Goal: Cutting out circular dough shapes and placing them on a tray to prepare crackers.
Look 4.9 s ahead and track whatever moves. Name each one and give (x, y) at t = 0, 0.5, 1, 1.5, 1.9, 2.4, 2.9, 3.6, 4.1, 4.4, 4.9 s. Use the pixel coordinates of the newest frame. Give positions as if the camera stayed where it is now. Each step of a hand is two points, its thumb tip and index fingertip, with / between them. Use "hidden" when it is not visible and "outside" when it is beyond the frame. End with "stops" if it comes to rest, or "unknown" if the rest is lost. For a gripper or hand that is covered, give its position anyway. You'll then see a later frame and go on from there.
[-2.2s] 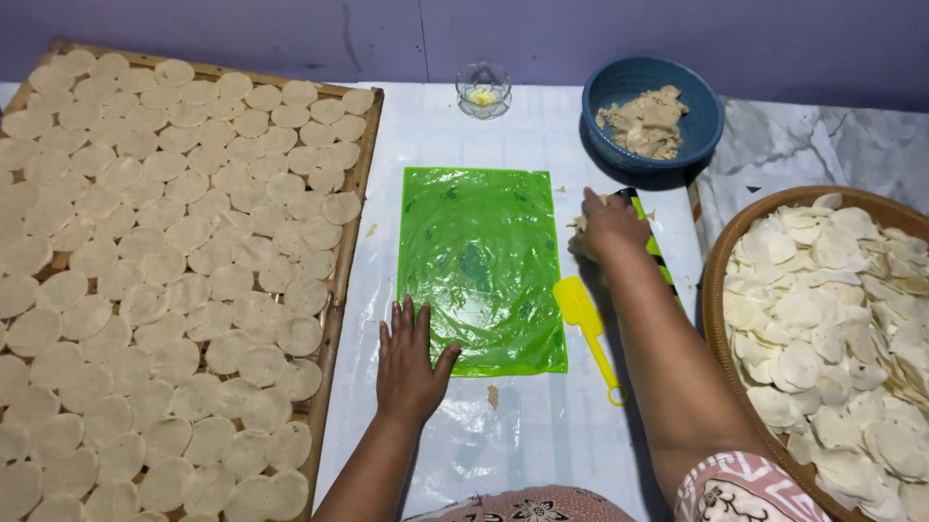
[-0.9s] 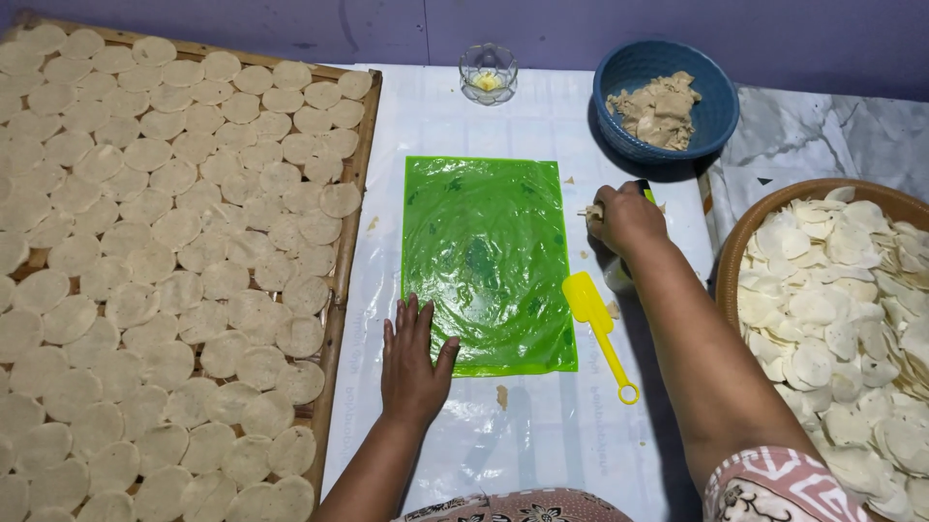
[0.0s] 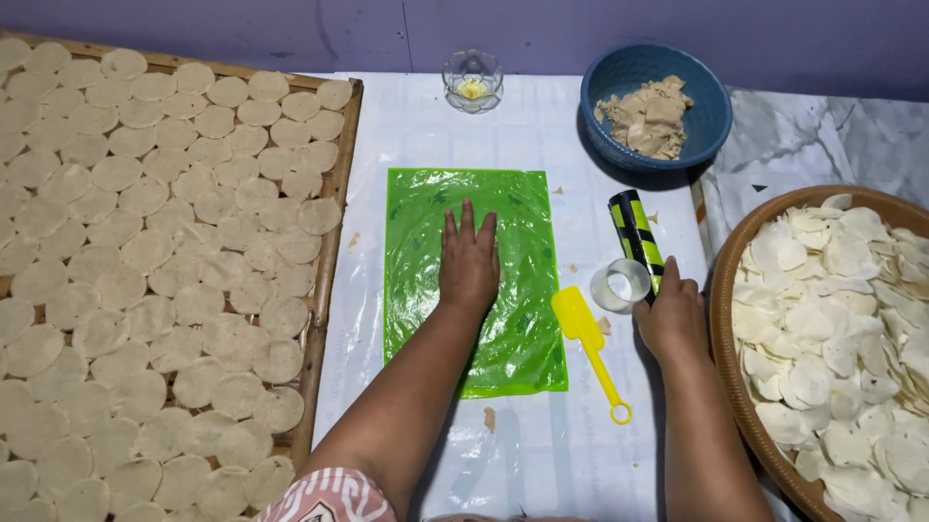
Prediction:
green and black striped rolling pin: (644, 254) (590, 212) (463, 225) (480, 198) (474, 226) (454, 197) (450, 207) (462, 378) (428, 429) (400, 366) (399, 228)
piece of beige dough: (507, 253) (469, 265) stops
clear round plastic cutter: (620, 286) (620, 286) (620, 286) (608, 257) (658, 291) stops
left hand: (492, 252)/(491, 216) (447, 220)/(409, 184) (430, 216)/(430, 196) (427, 215)/(427, 195) (428, 222)/(422, 182) (430, 230)/(422, 194) (420, 203)/(402, 165) (433, 313)/(424, 274) (432, 349)/(428, 307) (434, 298)/(425, 263) (417, 196)/(407, 170)
right hand: (642, 307)/(674, 263) (608, 275)/(638, 208) (485, 228)/(505, 202) (595, 263)/(608, 240) (532, 200)/(543, 180) (512, 224)/(523, 207) (495, 184)/(508, 155) (502, 294)/(517, 253) (503, 333)/(526, 287) (495, 281)/(525, 247) (480, 182)/(499, 153)

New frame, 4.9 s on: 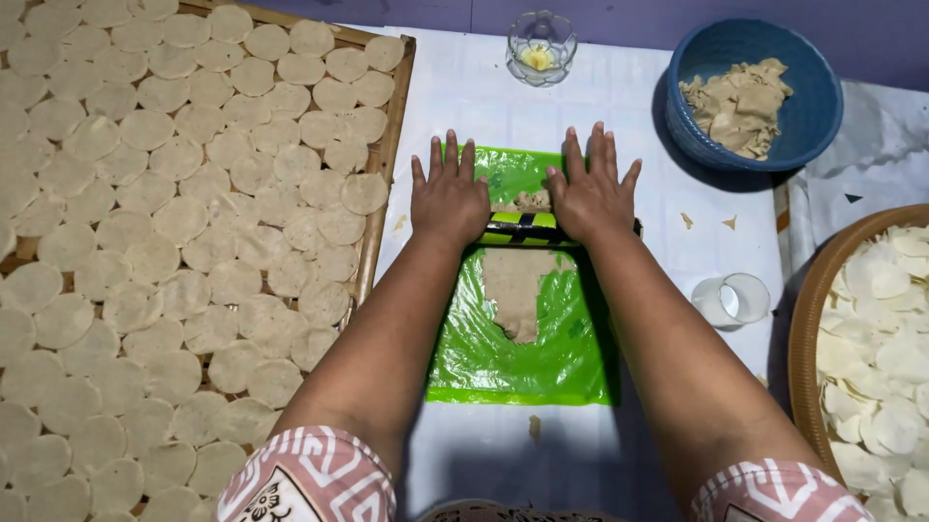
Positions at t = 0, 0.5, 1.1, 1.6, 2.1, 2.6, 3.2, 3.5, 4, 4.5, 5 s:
green and black striped rolling pin: (524, 228) (522, 247) (537, 279) (586, 211) (526, 284) (520, 237) (523, 245) (521, 274) (520, 321) (517, 264) (516, 232)
piece of beige dough: (518, 267) (518, 267) (518, 267) (523, 234) (517, 226) (517, 226) (517, 226) (517, 226) (517, 226) (517, 226) (515, 218)
left hand: (482, 176)/(470, 145) (478, 220)/(472, 186) (509, 349)/(506, 305) (519, 265)/(513, 235) (479, 269)/(468, 230) (481, 187)/(471, 155) (477, 204)/(463, 164) (477, 257)/(470, 222) (469, 348)/(473, 303) (486, 242)/(476, 211) (475, 153)/(451, 121)
right hand: (552, 166)/(572, 134) (546, 203)/(561, 175) (568, 306)/(574, 260) (619, 281)/(645, 235) (540, 301)/(559, 254) (541, 183)/(556, 154) (540, 187)/(559, 159) (536, 241)/(554, 212) (540, 338)/(571, 288) (546, 240)/(561, 205) (546, 147)/(565, 112)

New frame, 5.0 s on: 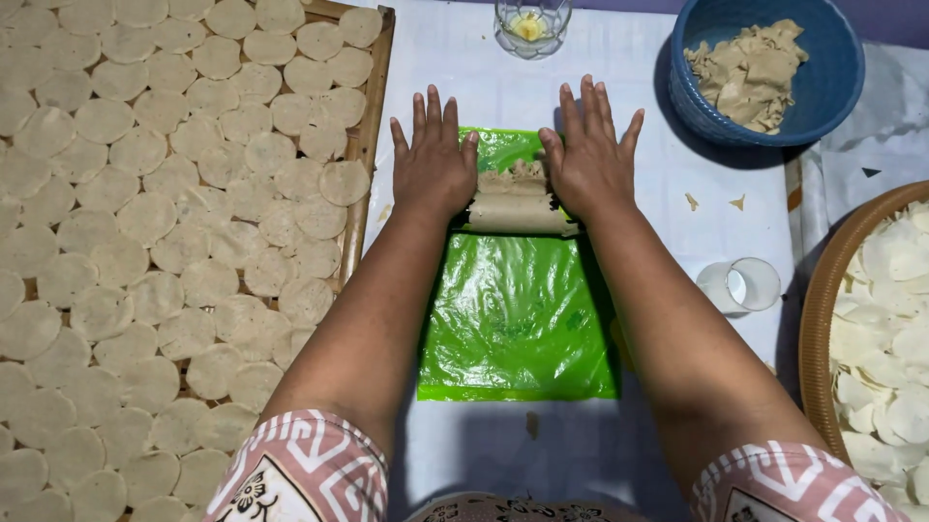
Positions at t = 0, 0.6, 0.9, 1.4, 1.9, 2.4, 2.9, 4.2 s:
green and black striped rolling pin: (517, 218) (513, 274) (519, 309) (522, 300) (519, 277) (521, 208) (519, 223) (513, 286)
piece of beige dough: (515, 202) (516, 249) stops
yellow plastic spatula: (679, 453) (679, 453) (679, 453) (689, 359) (704, 356) stops
left hand: (472, 135)/(447, 101) (485, 269)/(470, 226) (475, 335)/(473, 288) (468, 331)/(468, 289) (480, 284)/(469, 237) (479, 144)/(461, 108) (469, 187)/(456, 141) (458, 251)/(448, 205)
right hand: (547, 128)/(567, 90) (540, 255)/(557, 215) (549, 328)/(566, 281) (662, 357)/(678, 333) (557, 277)/(578, 238) (556, 144)/(574, 117) (553, 176)/(568, 146) (552, 228)/(565, 196)

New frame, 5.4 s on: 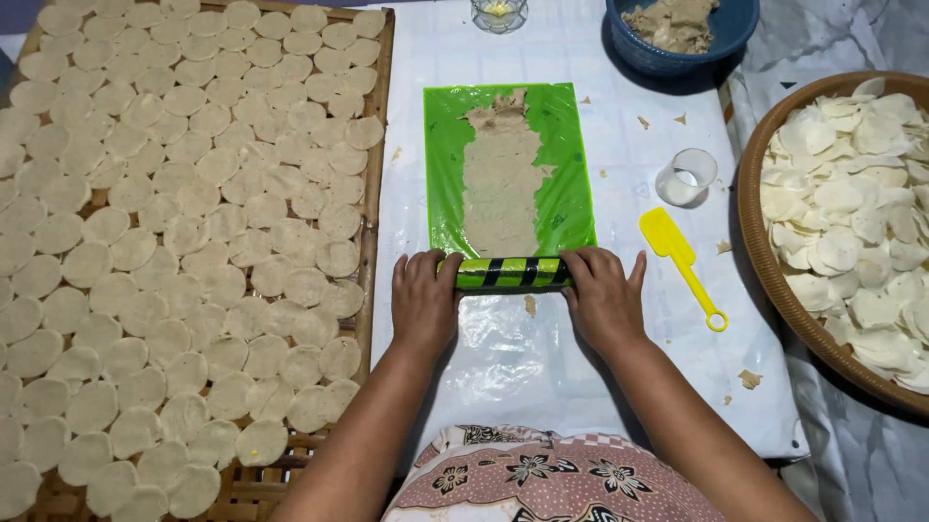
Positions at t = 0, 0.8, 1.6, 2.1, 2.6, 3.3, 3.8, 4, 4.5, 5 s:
green and black striped rolling pin: (511, 274) (495, 154) (495, 148) (490, 135) (486, 119) (490, 153) (498, 172) (496, 174) (494, 188) (490, 214)
left hand: (457, 296)/(456, 256) (459, 133)/(438, 114) (461, 134)/(447, 106) (456, 108)/(443, 86) (445, 93)/(431, 55) (446, 90)/(424, 78) (454, 132)/(435, 107) (454, 144)/(440, 117) (460, 173)/(435, 151) (450, 169)/(420, 143)
right hand: (567, 290)/(560, 253) (514, 144)/(541, 117) (514, 146)/(537, 110) (507, 118)/(532, 89) (506, 81)/(527, 51) (524, 77)/(542, 56) (515, 117)/(530, 99) (518, 133)/(530, 115) (521, 159)/(539, 135) (510, 156)/(522, 139)

